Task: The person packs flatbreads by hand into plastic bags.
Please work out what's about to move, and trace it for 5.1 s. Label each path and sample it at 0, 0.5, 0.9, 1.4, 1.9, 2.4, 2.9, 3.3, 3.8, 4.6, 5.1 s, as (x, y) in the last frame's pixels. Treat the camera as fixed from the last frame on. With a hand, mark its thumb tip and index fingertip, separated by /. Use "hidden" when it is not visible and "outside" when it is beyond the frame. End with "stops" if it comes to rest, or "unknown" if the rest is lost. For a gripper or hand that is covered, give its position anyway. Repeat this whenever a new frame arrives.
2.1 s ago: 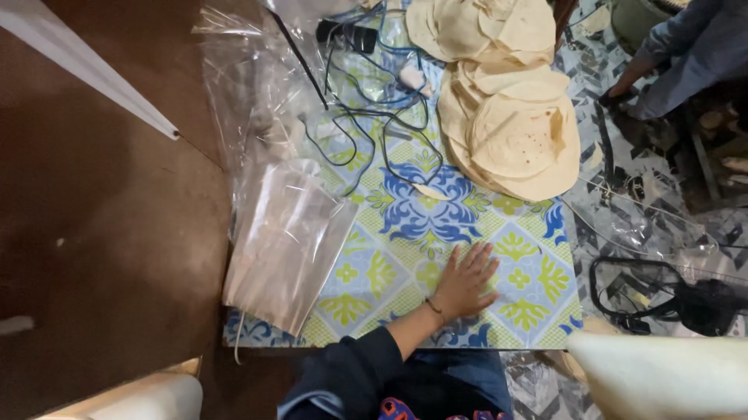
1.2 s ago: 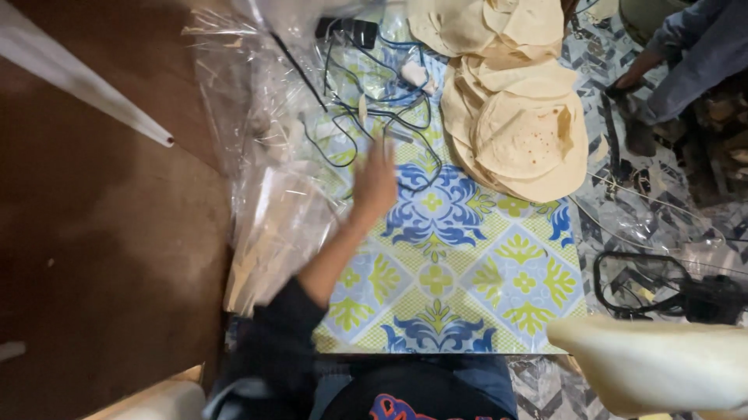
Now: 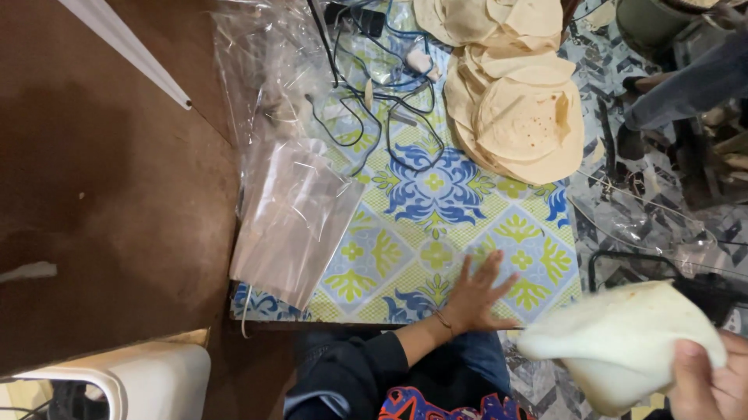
pale round flatbread: (625, 343) (479, 262) (440, 260) (436, 252) (435, 252) (444, 254) stops
left hand: (516, 321)/(515, 271) (413, 238)/(405, 221) (389, 254)/(383, 248) (391, 269)/(382, 248) (399, 282)/(380, 248) (396, 282)/(378, 250) (395, 280)/(378, 250) (396, 282)/(377, 251) (410, 278)/(396, 252) (396, 243)/(394, 242) (394, 259)/(385, 243)
right hand: (705, 344)/(703, 325) (550, 252)/(555, 245) (490, 252)/(495, 246) (481, 252)/(491, 245) (487, 257)/(495, 250) (494, 258)/(504, 250) (503, 256)/(509, 259) (504, 259)/(512, 258) (503, 267)/(512, 257) stops

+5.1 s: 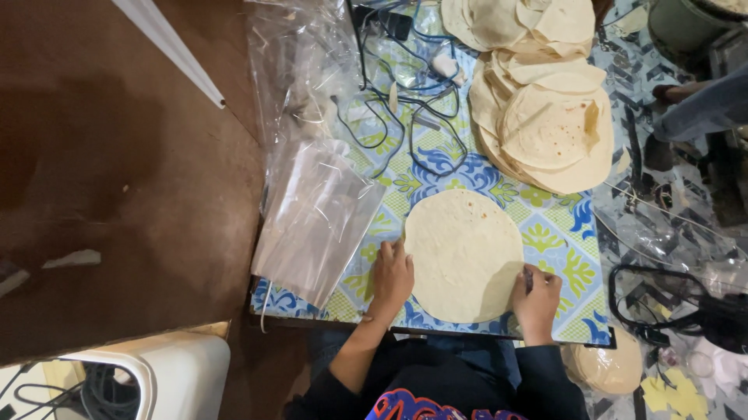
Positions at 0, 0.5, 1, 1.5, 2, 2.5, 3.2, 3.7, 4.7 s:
clear plastic sheet: hidden (314, 222) (461, 281) (469, 272) (476, 264) (463, 266) (464, 250) stops
left hand: (410, 258)/(401, 241) (326, 228)/(320, 219) (482, 328)/(480, 302) (422, 260)/(421, 260) (430, 261)/(425, 258) (410, 257)/(404, 259) (406, 283)/(390, 264) (400, 295)/(388, 278) (378, 299)/(368, 282)
right hand: (521, 275)/(526, 265) (531, 282)/(538, 272) (520, 262)/(489, 261) (536, 262)/(518, 263) (556, 253)/(547, 253) (524, 259)/(524, 263) (523, 291)/(551, 272) (527, 300)/(549, 285) (565, 164)/(598, 158)

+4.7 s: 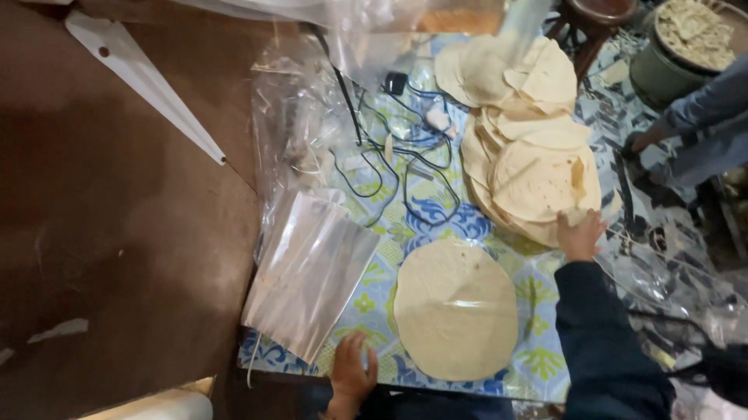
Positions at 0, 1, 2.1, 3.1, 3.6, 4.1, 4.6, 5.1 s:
creased speckled flatbread: (541, 183) outside (457, 317) (458, 313) (456, 321) (456, 319) (463, 315) (463, 315)
left hand: (373, 351)/(363, 333) (455, 419)/(456, 354) (402, 304)/(393, 296) (408, 322)/(396, 297) (407, 328)/(396, 301) (401, 322)/(393, 304) (318, 288)/(304, 277) (300, 257)/(294, 252)
right hand: (558, 214)/(590, 209) (545, 374)/(548, 363) (514, 309)/(524, 299) (514, 305)/(523, 305) (468, 307)/(462, 287) (473, 280)/(484, 257) (528, 320)/(540, 304) (520, 319)/(526, 308)

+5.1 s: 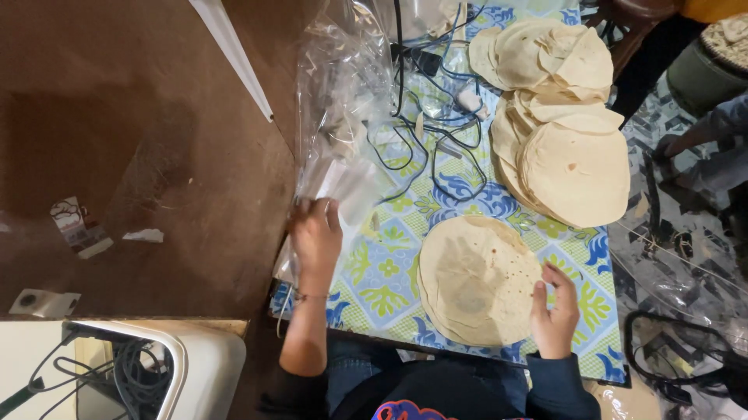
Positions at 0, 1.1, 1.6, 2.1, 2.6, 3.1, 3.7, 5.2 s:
clear plastic sheet: (339, 210) (432, 274) (443, 306) (464, 314) (463, 309) (494, 300) (484, 277) (500, 273)
clear plastic sheet: hidden hidden hidden hidden (424, 330) (328, 223) (307, 182) (307, 182)
left hand: (334, 206)/(329, 201) (367, 241)/(372, 244) (433, 301)/(407, 264) (434, 300)/(434, 289) (390, 286)/(403, 276) (340, 246)/(327, 217) (461, 287)/(458, 275) (465, 296)/(452, 257)
right hand: (541, 282)/(548, 271) (502, 299)/(481, 288) (476, 309)/(481, 314) (487, 302)/(475, 304) (491, 298)/(496, 309) (532, 300)/(527, 303) (488, 325)/(483, 305) (566, 354)/(548, 335)

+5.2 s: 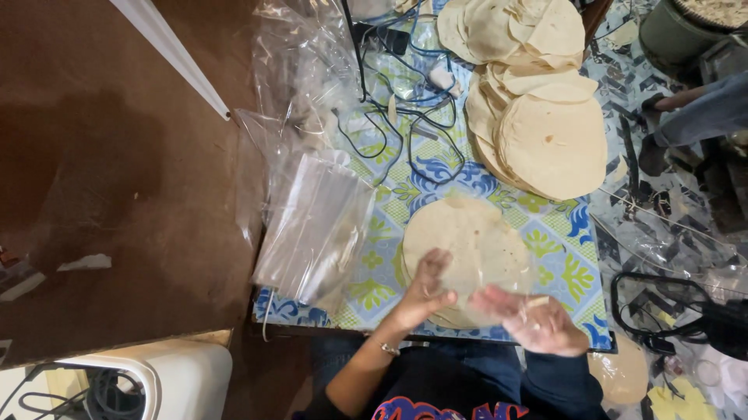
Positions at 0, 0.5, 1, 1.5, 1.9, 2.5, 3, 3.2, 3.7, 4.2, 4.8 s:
flatbread with brown spot: (552, 146) (552, 146) (552, 146) (552, 146) (552, 146) (552, 146) (552, 146) (558, 144) (575, 38) (598, 198) (488, 269)
clear plastic sheet: (479, 262) (462, 267) (459, 267) (472, 249) (468, 263) (470, 269) (470, 269) (470, 269) (470, 269) (470, 269) hidden
left hand: (449, 287)/(433, 248) (419, 263)/(406, 261) (404, 251)/(395, 242) (408, 241)/(400, 227) (408, 262)/(383, 239) (397, 296)/(386, 270) (379, 279)/(374, 270) (381, 288)/(373, 278) (373, 292)/(367, 282) (443, 308)/(422, 258) (433, 265)/(429, 258)
right hand: (551, 337)/(532, 320) (520, 293)/(528, 296) (510, 289)/(520, 287) (538, 256)/(541, 259) (527, 268)/(535, 273) (523, 307)/(548, 296) (537, 154)/(568, 145) (531, 130)/(579, 115) (621, 57)/(618, 57) (595, 186)/(590, 179) (542, 251)/(545, 247)

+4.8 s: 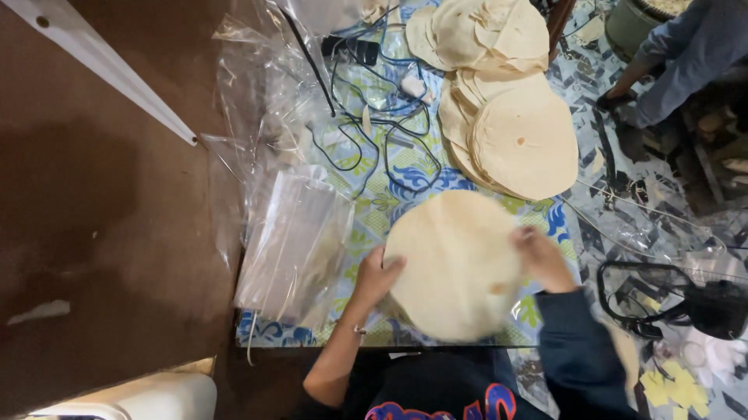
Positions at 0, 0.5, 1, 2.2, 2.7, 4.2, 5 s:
clear plastic sheet: (248, 201) (248, 201) (248, 201) (227, 184) (411, 349) (446, 261) (448, 257)
left hand: (407, 265)/(402, 258) (396, 278)/(387, 269) (401, 289)/(394, 282) (222, 186)/(216, 190) (388, 368)/(396, 386) (390, 287)/(373, 270) (390, 312)/(377, 290)
right hand: (512, 243)/(515, 238) (493, 267)/(505, 253) (496, 271)/(509, 259) (492, 278)/(503, 262) (481, 302)/(452, 268) (507, 237)/(530, 220) (511, 286)/(521, 279)

